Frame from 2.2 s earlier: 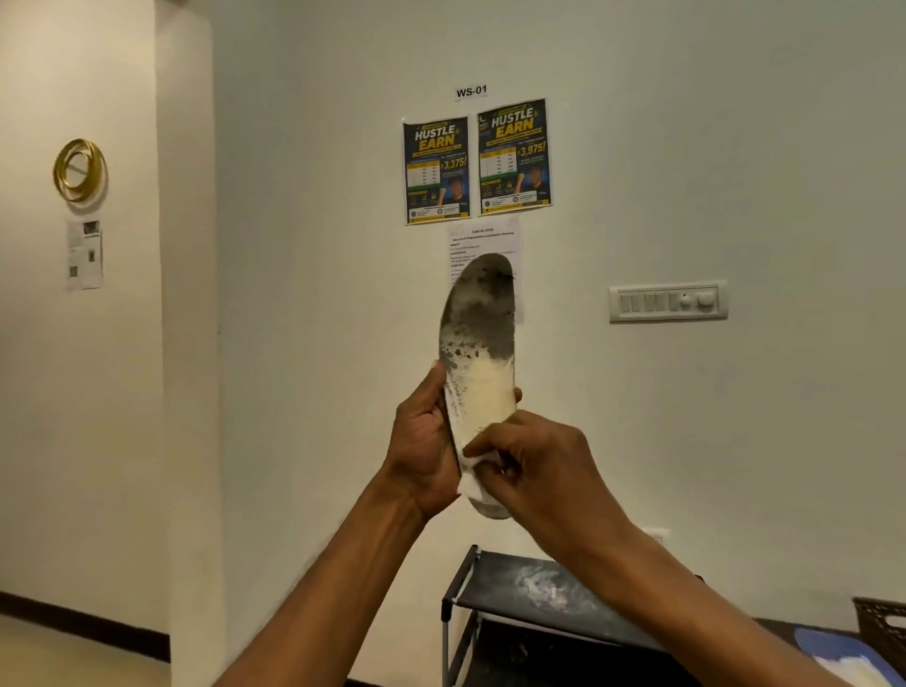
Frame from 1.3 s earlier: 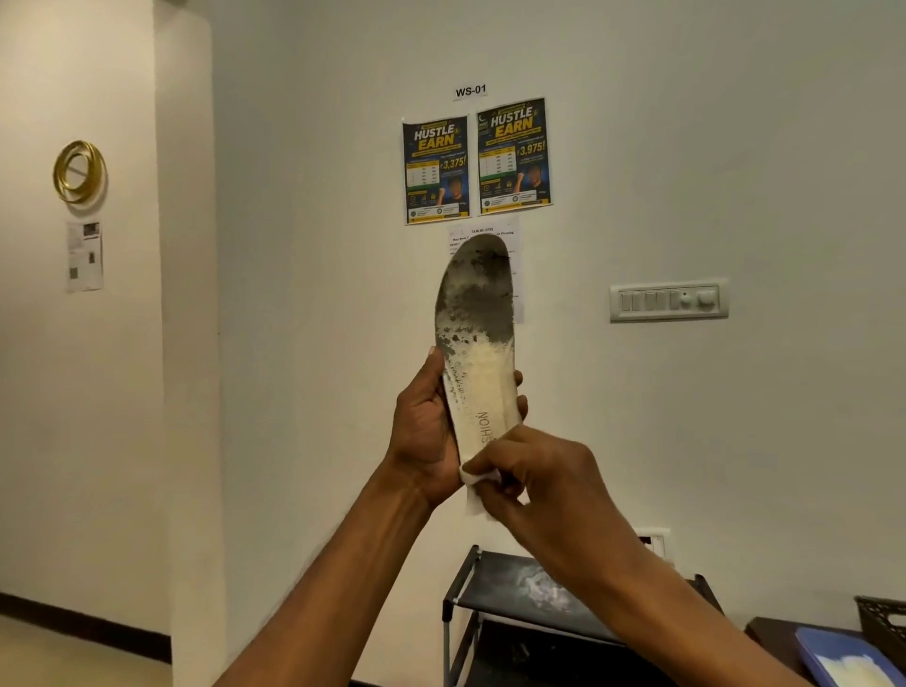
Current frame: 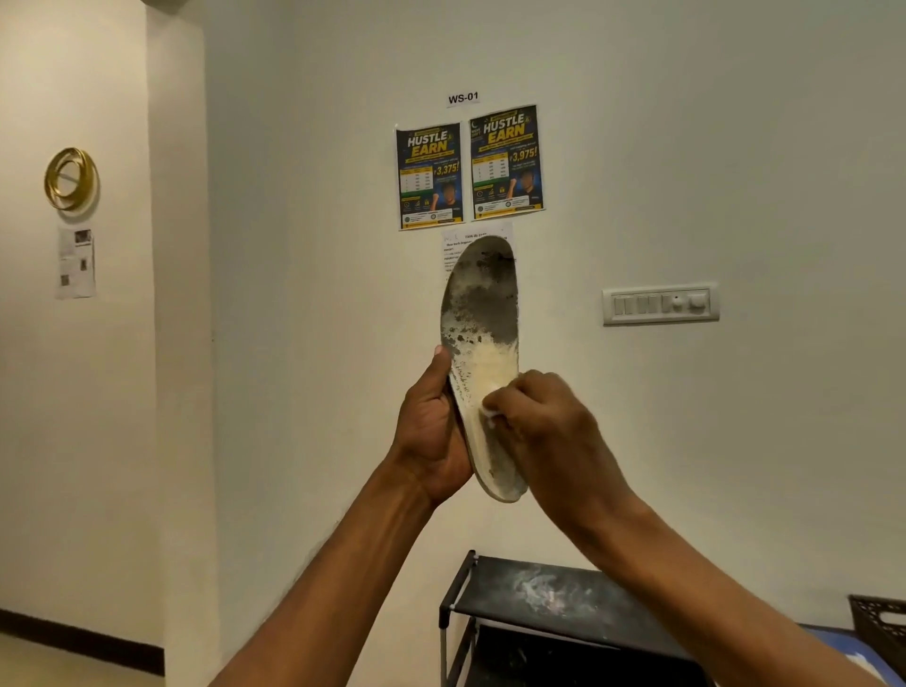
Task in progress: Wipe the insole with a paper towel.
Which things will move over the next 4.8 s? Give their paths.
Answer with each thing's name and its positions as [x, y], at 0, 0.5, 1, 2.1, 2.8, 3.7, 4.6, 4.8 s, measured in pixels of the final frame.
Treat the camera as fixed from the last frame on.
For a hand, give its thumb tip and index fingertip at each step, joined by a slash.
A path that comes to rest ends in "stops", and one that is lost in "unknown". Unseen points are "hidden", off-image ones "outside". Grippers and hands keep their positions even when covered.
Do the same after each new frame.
white insole with dark grey toe and green underside: [483, 368] [500, 391] [511, 402] [492, 456] [496, 457] stops
white paper towel: [490, 412] [524, 373] [557, 284] [499, 404] [496, 360] [514, 313] [541, 346] [523, 327]
left hand: [445, 349]/[498, 345] [461, 366]/[513, 364] [482, 371]/[527, 381] [463, 361]/[522, 379] [488, 362]/[524, 363] [528, 421]/[525, 337] [514, 415]/[507, 335] [515, 406]/[509, 335]
right hand: [499, 439]/[502, 414] [521, 379]/[528, 368] [559, 286]/[558, 276] [495, 414]/[492, 391] [506, 366]/[495, 351] [521, 316]/[516, 297] [540, 338]/[531, 326] [518, 315]/[514, 302]

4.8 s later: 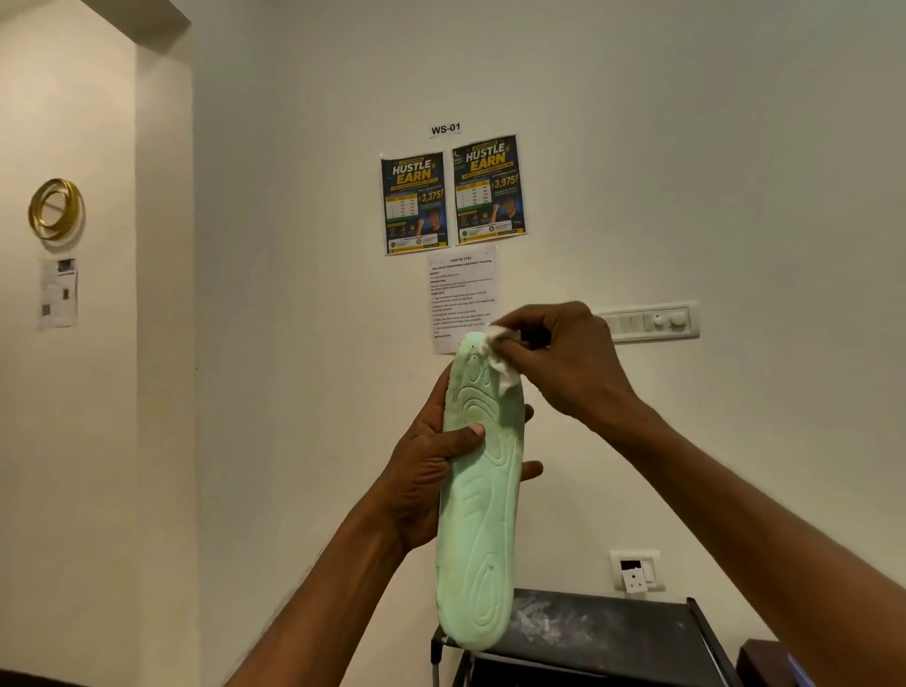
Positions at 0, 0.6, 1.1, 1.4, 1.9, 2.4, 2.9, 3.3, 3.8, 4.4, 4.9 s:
white insole with dark grey toe and green underside: [480, 489] [475, 471] [468, 454] [488, 447] [482, 414] [473, 406] [465, 391] [476, 389] [472, 399] [472, 399] [492, 413]
white paper towel: [501, 353] [501, 389] [502, 428] [519, 394] [519, 379] [511, 406] [491, 452] [455, 464] [456, 501] [463, 505] [522, 403]
left hand: [495, 433]/[488, 361] [461, 389]/[486, 370] [447, 371]/[464, 355] [474, 400]/[483, 381] [465, 408]/[481, 375] [461, 402]/[473, 366] [462, 394]/[471, 355] [458, 400]/[487, 369] [384, 387]/[483, 372] [409, 381]/[482, 368] [485, 407]/[503, 371]
right hand: [496, 342]/[493, 329] [503, 380]/[493, 370] [500, 428]/[504, 413] [512, 403]/[521, 387] [517, 380]/[519, 363] [508, 411]/[505, 391] [485, 473]/[483, 442] [456, 491]/[453, 462] [456, 520]/[445, 488] [461, 526]/[450, 496] [529, 410]/[520, 389]

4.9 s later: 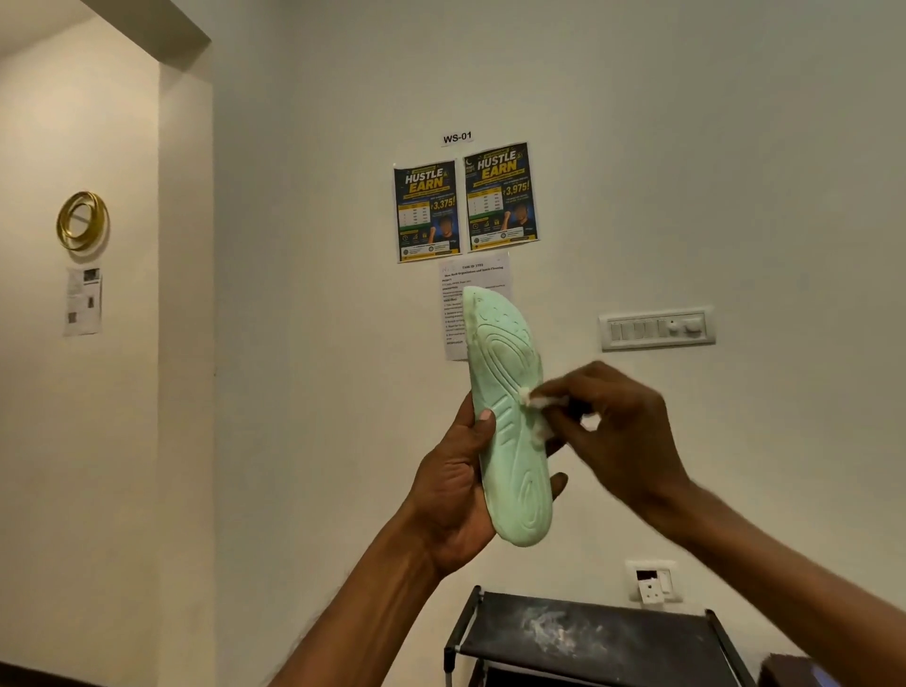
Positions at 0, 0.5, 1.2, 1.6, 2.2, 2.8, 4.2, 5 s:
white insole with dark grey toe and green underside: [508, 419] [522, 443] [509, 470] [512, 467] [518, 448] [529, 469] [496, 455] [458, 427]
white paper towel: [538, 409] [545, 350] [476, 428] [472, 404] [494, 362] [508, 328] [558, 349] [501, 484]
left hand: [501, 414]/[519, 378] [519, 440]/[528, 377] [512, 455]/[508, 381] [516, 468]/[509, 383] [524, 469]/[510, 367] [530, 468]/[520, 359] [503, 460]/[496, 365] [456, 421]/[439, 383]
right hand: [546, 417]/[536, 396] [541, 357]/[545, 338] [491, 452]/[476, 424] [488, 427]/[473, 401] [505, 376]/[499, 352] [511, 335]/[506, 319] [560, 332]/[546, 334] [489, 488]/[501, 463]

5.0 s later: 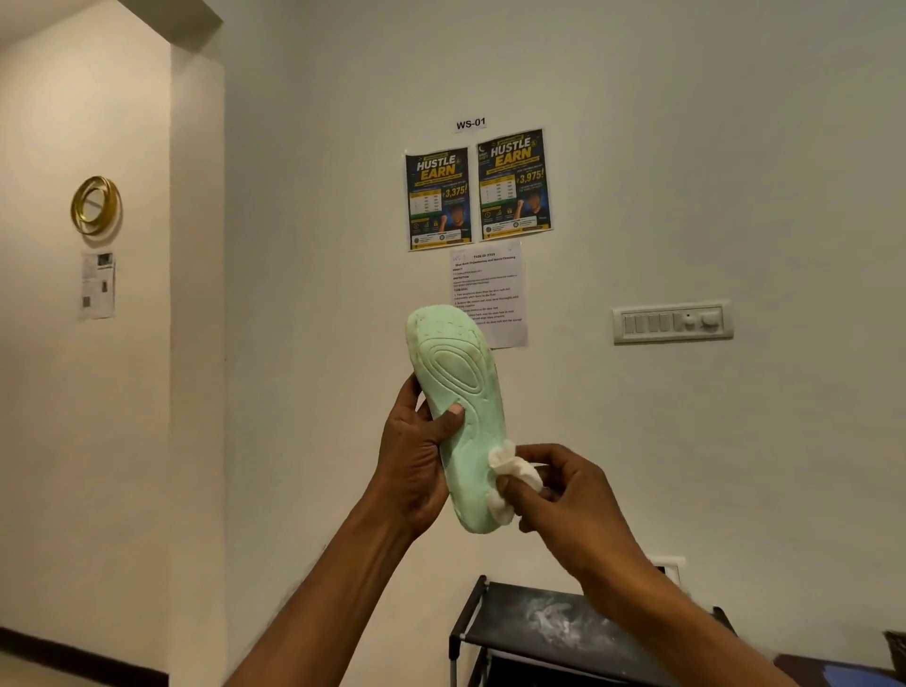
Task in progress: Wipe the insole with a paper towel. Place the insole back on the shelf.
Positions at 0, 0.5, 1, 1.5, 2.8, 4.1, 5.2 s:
white insole with dark grey toe and green underside: [467, 416] [283, 458] [144, 593] outside outside stops
white paper towel: [511, 475] [319, 533] [189, 616] outside outside [384, 681] outside
left hand: [465, 410]/[448, 371] [313, 493]/[300, 485] [116, 634]/[137, 604] outside outside [368, 659]/[365, 667] outside
right hand: [499, 478]/[510, 453] [300, 546]/[289, 529] [164, 614]/[170, 603] outside outside [392, 658]/[399, 659] outside

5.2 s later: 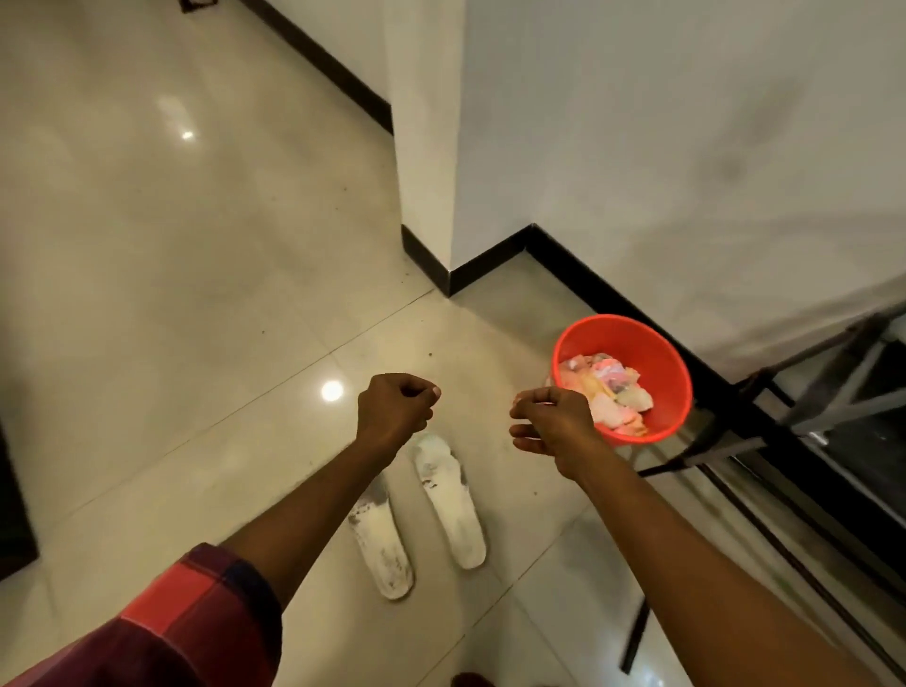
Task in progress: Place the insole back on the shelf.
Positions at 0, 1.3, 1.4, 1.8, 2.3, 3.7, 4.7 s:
white insole with dark grey toe and green underside: [378, 538] [347, 464] [346, 424] outside hidden outside outside
white insole with lightly worn toe: [450, 501] [458, 423] [470, 382] [792, 37] hidden outside outside
left hand: [433, 394]/[433, 397] [347, 518]/[340, 518] [344, 479]/[337, 481] [372, 187]/[342, 183] unknown
right hand: [518, 411]/[519, 404] [489, 479]/[488, 473] [505, 446]/[504, 439] outside unknown

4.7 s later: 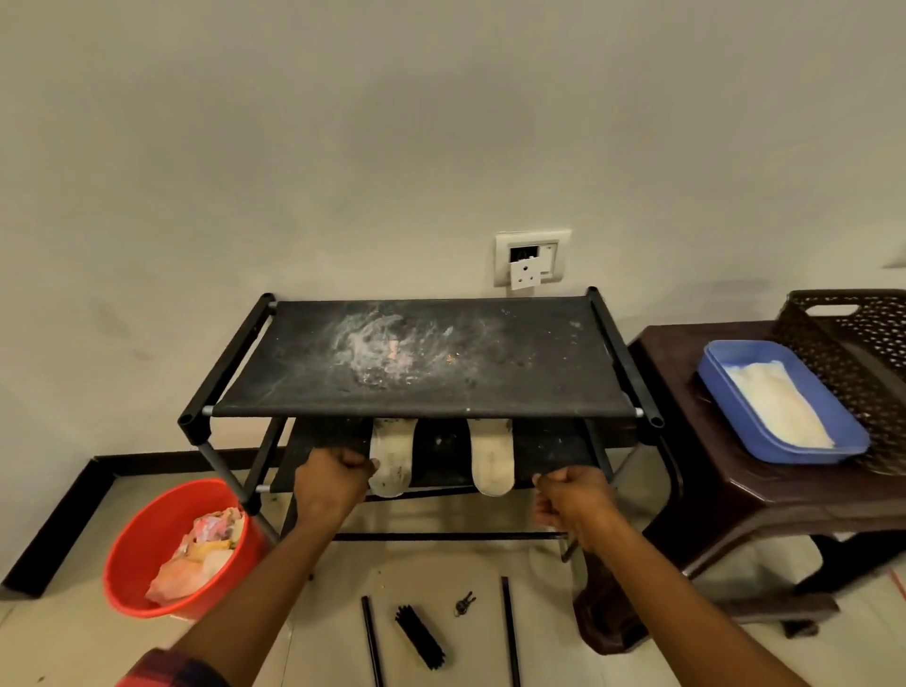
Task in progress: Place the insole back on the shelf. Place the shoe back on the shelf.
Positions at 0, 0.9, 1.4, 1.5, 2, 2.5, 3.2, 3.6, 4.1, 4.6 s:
blue sneaker (left shoe): hidden outside outside outside outside outside outside outside [449, 205] [285, 281]
blue sneaker (right shoe): hidden outside outside outside outside outside outside hidden [899, 262] [494, 263]
left hand: [374, 464]/[371, 471] [681, 543]/[681, 562] outside outside outside outside outside outside [334, 326]/[301, 337] [170, 345]/[145, 355]
right hand: [538, 484]/[543, 489] [880, 634]/[868, 637] outside outside outside outside outside unknown

